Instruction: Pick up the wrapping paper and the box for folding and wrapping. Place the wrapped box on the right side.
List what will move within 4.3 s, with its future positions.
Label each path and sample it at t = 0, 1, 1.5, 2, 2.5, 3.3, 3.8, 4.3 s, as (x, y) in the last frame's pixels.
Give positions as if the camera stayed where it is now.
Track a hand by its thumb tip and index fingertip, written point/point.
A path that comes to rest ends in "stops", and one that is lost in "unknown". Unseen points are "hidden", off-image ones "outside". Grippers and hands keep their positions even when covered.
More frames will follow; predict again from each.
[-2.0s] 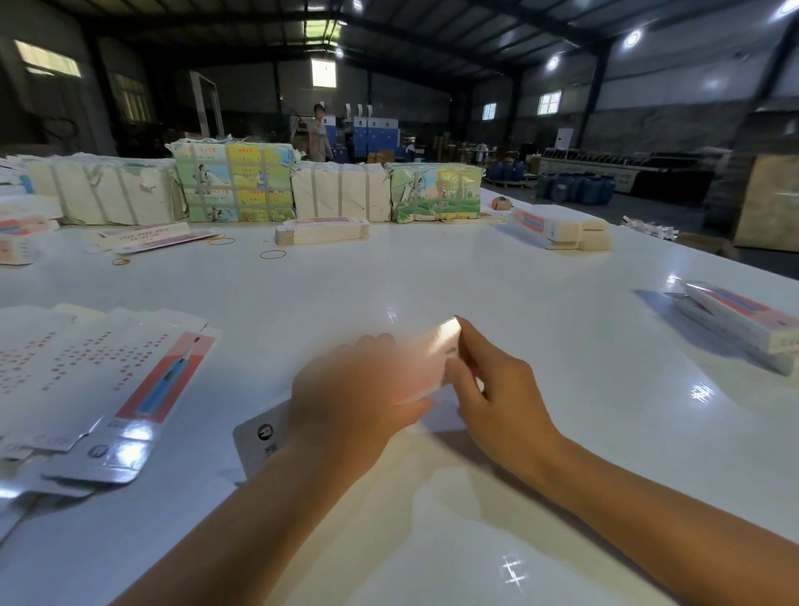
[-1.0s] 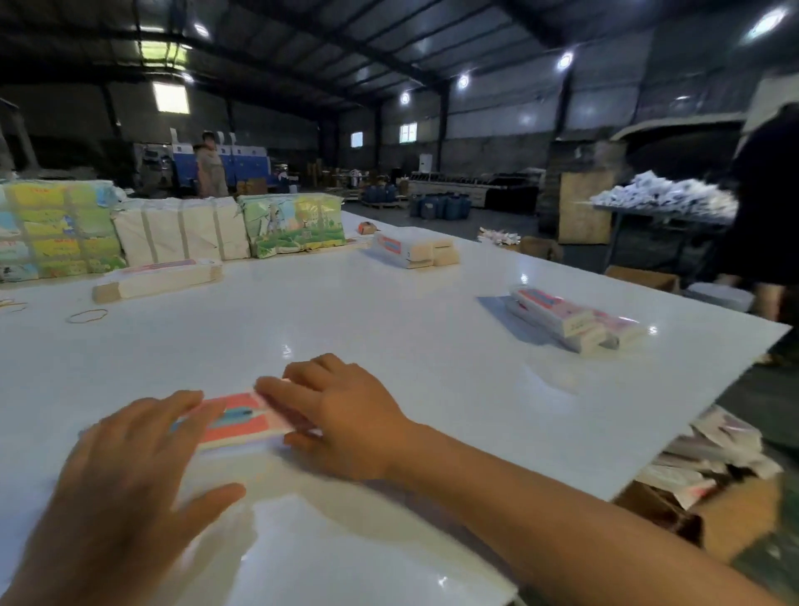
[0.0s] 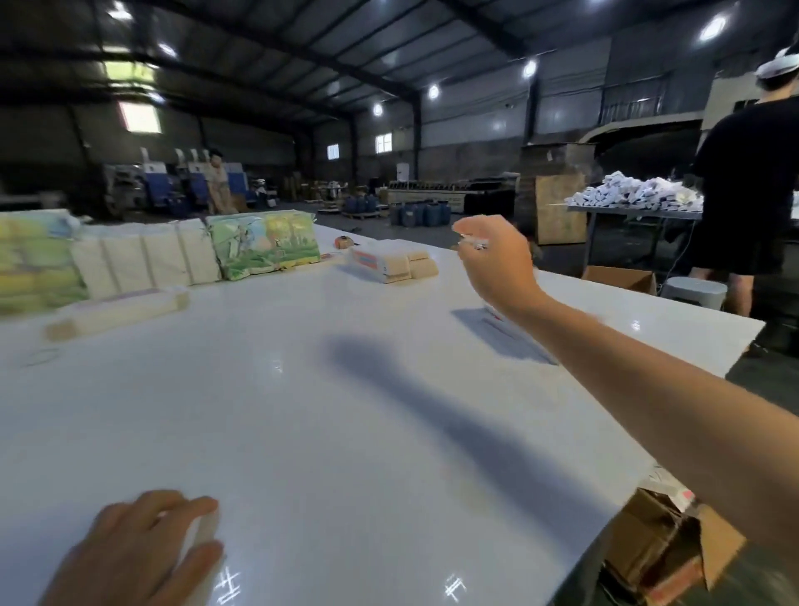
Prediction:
pink and white toothbrush box: hidden outside outside outside (126, 538) (89, 570) (94, 538) (67, 564)

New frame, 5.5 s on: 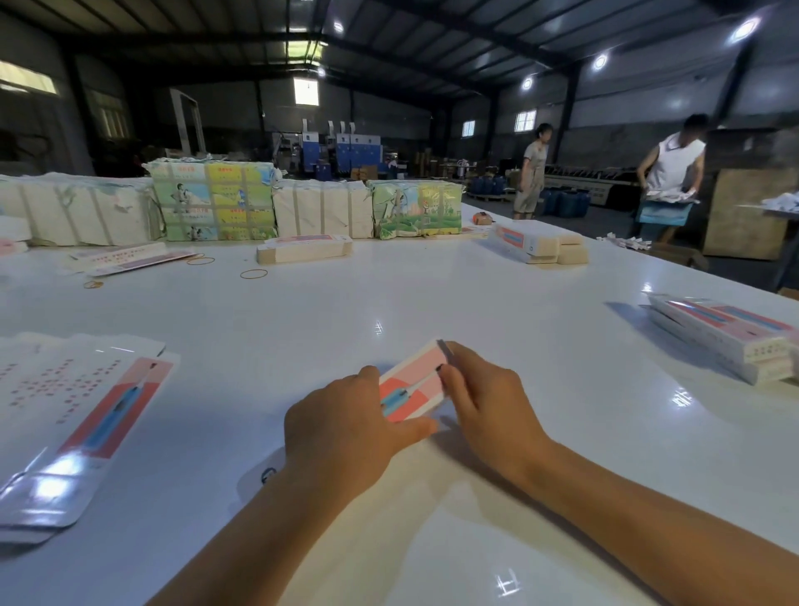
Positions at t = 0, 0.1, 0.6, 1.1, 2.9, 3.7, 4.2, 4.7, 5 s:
pink and white toothbrush box: (356, 419) (351, 421) (352, 410) (348, 418) (742, 306) stops
pink and white toothbrush box: (87, 427) (87, 427) (87, 427) (87, 427) hidden hidden (63, 421) (362, 408) (359, 414)
left hand: (438, 412)/(383, 382) (428, 412)/(375, 384) (424, 416)/(376, 364) (424, 439)/(372, 391) (432, 437)/(406, 422) (241, 349)/(189, 331) (97, 403)/(42, 372) (339, 376)/(363, 374) (426, 454)/(389, 354)
right hand: (444, 361)/(429, 367) (436, 366)/(424, 380) (451, 363)/(430, 356) (458, 373)/(437, 386) (689, 243)/(682, 223) (424, 393)/(426, 410) (443, 403)/(437, 411) (447, 352)/(429, 368) (434, 383)/(418, 384)

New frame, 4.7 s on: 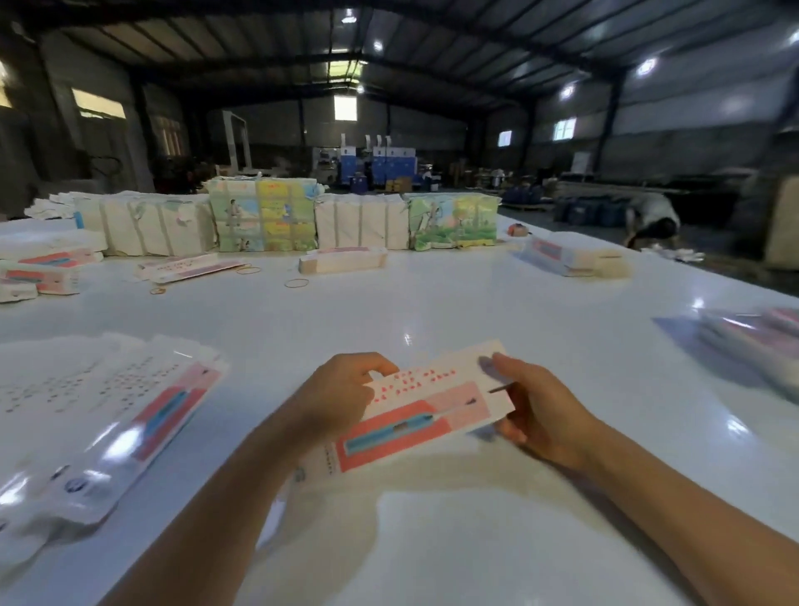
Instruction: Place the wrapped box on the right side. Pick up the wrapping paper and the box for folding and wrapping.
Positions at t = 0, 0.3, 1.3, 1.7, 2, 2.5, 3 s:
pink and white toothbrush box: (399, 412) (397, 419) (369, 397) (377, 409) (386, 413) (389, 413) (377, 413)
left hand: (377, 382)/(400, 381) (460, 461)/(426, 363) (428, 410)/(382, 379) (448, 431)/(405, 379) (461, 429)/(411, 379) (463, 425)/(413, 389) (448, 418)/(405, 368)
right hand: (483, 363)/(464, 378) (468, 392)/(453, 393) (479, 364)/(469, 371) (472, 368)/(469, 347) (480, 363)/(466, 366) (476, 362)/(466, 364) (476, 366)/(454, 362)

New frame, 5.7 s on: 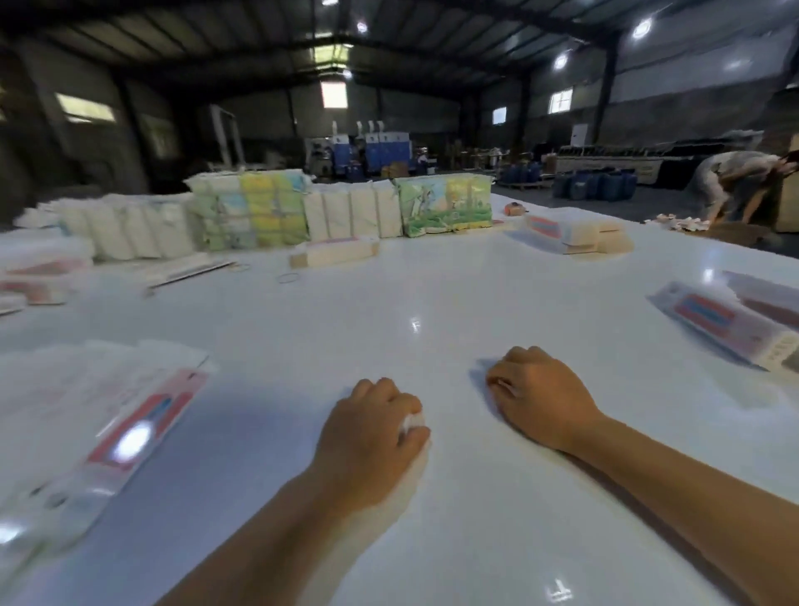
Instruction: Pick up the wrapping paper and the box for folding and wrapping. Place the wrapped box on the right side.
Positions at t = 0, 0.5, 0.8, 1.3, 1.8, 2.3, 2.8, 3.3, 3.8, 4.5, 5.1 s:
pink and white toothbrush box: (125, 431) (229, 419) (287, 413) (375, 403) (393, 414) (380, 421) (387, 395) (386, 393) (386, 406) (392, 412) (381, 416)

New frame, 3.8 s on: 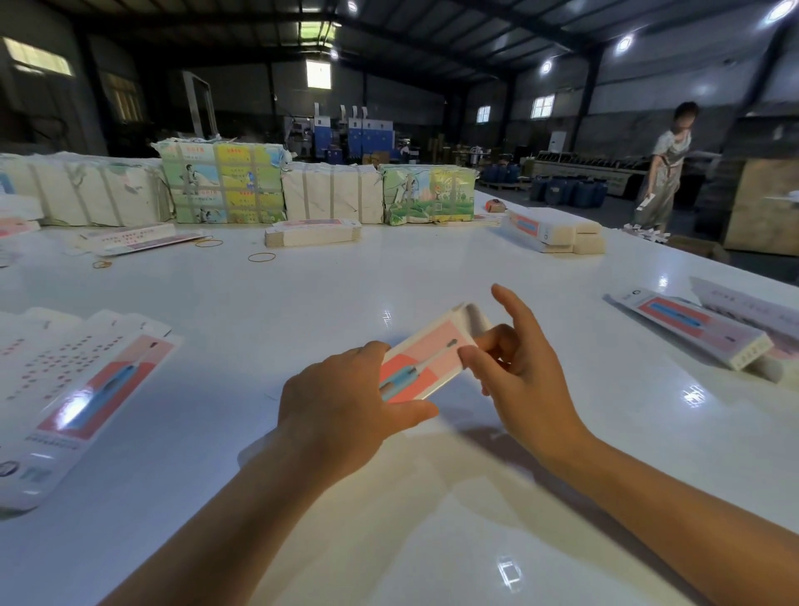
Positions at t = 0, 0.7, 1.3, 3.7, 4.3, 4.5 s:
pink and white toothbrush box: (372, 387) (377, 394) (368, 397) (734, 320) stops
left hand: (439, 396)/(393, 359) (440, 401)/(390, 364) (438, 400)/(393, 346) (438, 419)/(415, 402) (298, 345)/(279, 322) (148, 394)/(67, 361)
right hand: (463, 344)/(484, 286) (456, 345)/(475, 298) (465, 328)/(440, 348) (561, 278)/(547, 274) (459, 384)/(461, 400) (456, 388)/(427, 406)

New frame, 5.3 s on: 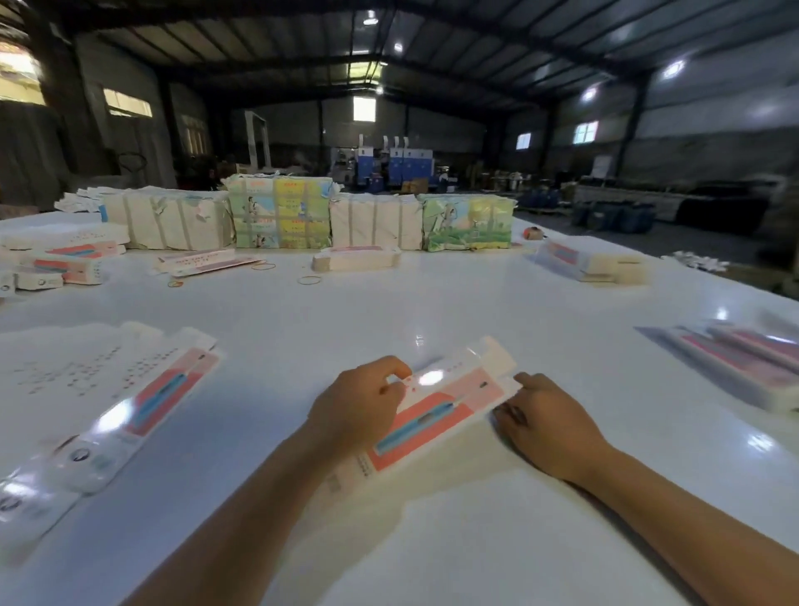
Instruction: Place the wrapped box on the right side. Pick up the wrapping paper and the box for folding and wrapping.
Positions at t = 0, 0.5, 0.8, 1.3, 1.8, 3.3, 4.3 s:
pink and white toothbrush box: (406, 419) (411, 429) (411, 427) (393, 402) (395, 418) (369, 395) (359, 398)
left hand: (401, 372)/(409, 376) (412, 384)/(415, 378) (481, 465)/(443, 374) (458, 412)/(417, 363) (470, 431)/(436, 378) (427, 395)/(401, 357) (424, 397)/(402, 345)
right hand: (496, 403)/(491, 404) (504, 386)/(493, 404) (493, 403)/(482, 418) (515, 375)/(508, 385) (482, 388)/(496, 332) (445, 352)/(435, 359) (466, 362)/(428, 347)

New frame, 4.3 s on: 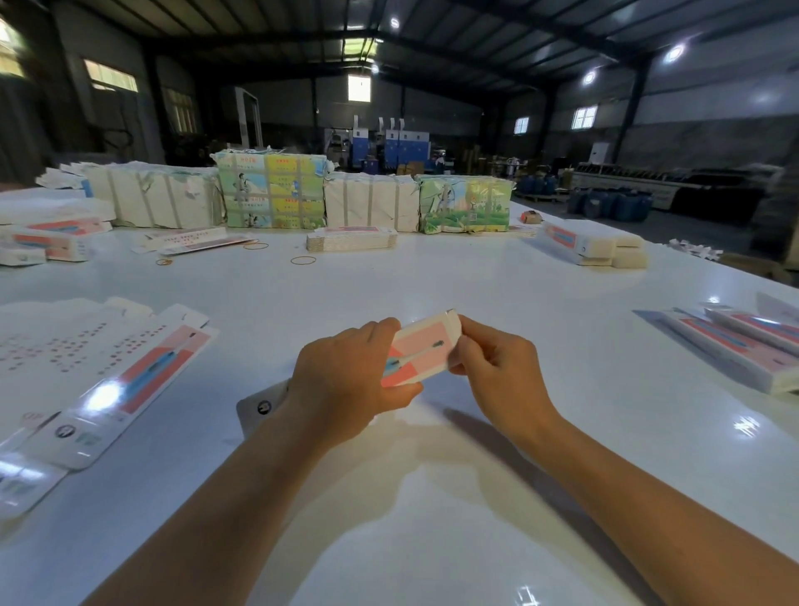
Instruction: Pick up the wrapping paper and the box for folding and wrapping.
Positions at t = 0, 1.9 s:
pink and white toothbrush box: (356, 375) outside
left hand: (422, 374)/(399, 322) (468, 398)/(486, 369)
right hand: (465, 340)/(427, 323) (763, 303)/(783, 266)

